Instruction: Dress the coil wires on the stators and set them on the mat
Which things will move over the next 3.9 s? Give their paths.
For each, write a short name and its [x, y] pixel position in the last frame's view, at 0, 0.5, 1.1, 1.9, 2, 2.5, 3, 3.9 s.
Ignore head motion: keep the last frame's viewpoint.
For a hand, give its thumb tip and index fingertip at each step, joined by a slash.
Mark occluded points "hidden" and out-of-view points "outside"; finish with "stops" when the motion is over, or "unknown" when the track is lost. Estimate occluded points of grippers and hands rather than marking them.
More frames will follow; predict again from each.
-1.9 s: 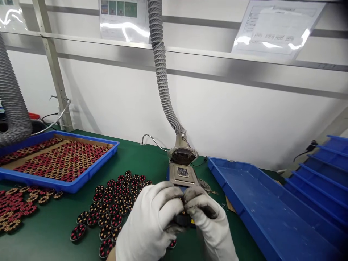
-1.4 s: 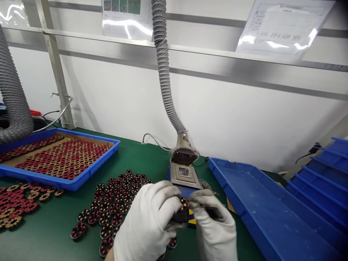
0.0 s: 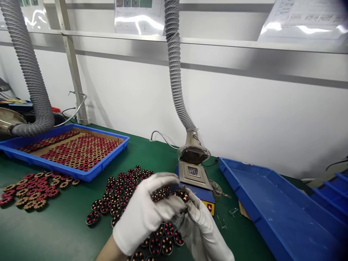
left hand: [174, 197]/[181, 187] [179, 213]/[191, 191] [167, 194]/[174, 189] [180, 206]/[186, 196] [169, 196]/[176, 193] [166, 198]/[173, 195] [167, 190]/[171, 190] [171, 193]/[169, 179]
right hand: [188, 202]/[182, 187] [195, 198]/[184, 187] [186, 202]/[182, 189] [194, 201]/[189, 192] [193, 204]/[186, 192] [193, 205]/[184, 188] [186, 201]/[190, 186] [180, 209]/[195, 205]

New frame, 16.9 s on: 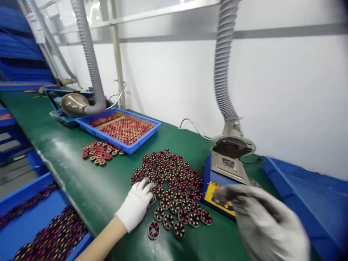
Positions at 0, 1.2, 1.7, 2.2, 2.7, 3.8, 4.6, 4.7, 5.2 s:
gray-rimmed stator with red coils: hidden [233, 188] [233, 184] [227, 174] [228, 177] [227, 175] [225, 177] [219, 178] [219, 181]
left hand: [147, 200]/[153, 200] [225, 188]/[233, 177] [220, 183]/[233, 177] [217, 176]/[230, 175] [217, 181]/[229, 174] [206, 169]/[215, 158] [220, 186]/[226, 172] [214, 175]/[218, 174] [204, 177]/[216, 175]
right hand: [238, 198]/[230, 189] [235, 197]/[237, 181] [261, 185]/[252, 171] [229, 177]/[227, 164] [237, 179]/[225, 168] [242, 177]/[225, 169] [237, 177]/[227, 171] [232, 178]/[218, 170] [233, 183]/[222, 170]

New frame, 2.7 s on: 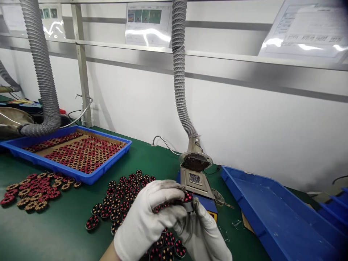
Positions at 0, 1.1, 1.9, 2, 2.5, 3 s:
gray-rimmed stator with red coils: [186, 201] [186, 199] [183, 203] [178, 205] [179, 208] [183, 205]
left hand: [177, 208]/[186, 198] [167, 197]/[173, 183] [180, 215]/[183, 198] [173, 203]/[176, 202] [165, 206]/[175, 203] [168, 202]/[177, 207]
right hand: [193, 202]/[185, 191] [197, 199]/[185, 192] [193, 200]/[186, 195] [189, 202]/[178, 195] [190, 207]/[182, 193] [188, 208]/[186, 192]

